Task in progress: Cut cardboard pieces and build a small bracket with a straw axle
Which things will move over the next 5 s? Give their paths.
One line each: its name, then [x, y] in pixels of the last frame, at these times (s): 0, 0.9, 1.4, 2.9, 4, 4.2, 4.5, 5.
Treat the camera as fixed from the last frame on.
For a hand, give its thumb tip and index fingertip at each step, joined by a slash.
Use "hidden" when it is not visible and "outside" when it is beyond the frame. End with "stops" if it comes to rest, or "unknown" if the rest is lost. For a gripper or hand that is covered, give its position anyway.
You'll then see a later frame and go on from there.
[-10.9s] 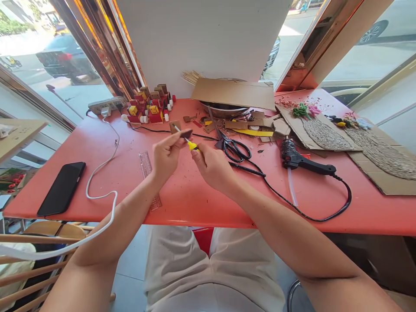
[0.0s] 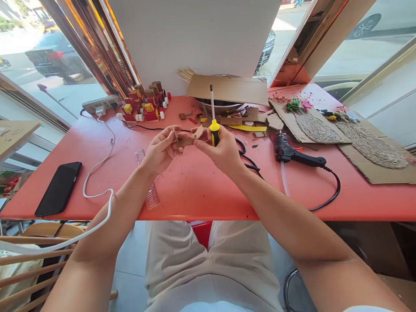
yellow and black screwdriver: [214, 127] [203, 136] [192, 141] [234, 139] [245, 141] stops
small folded cardboard bracket: [187, 138] [190, 151] [187, 151] [182, 147] [184, 150] [184, 150] [184, 149] [188, 148]
left hand: [176, 131]/[179, 132] [187, 154]/[189, 145] [185, 154]/[189, 146] [175, 152]/[180, 144] [177, 153]/[184, 145] [177, 154]/[184, 145] [177, 153]/[184, 145] [183, 143]/[184, 134]
right hand: [190, 141]/[207, 138] [196, 151]/[199, 144] [192, 153]/[192, 146] [231, 141]/[234, 145] unknown

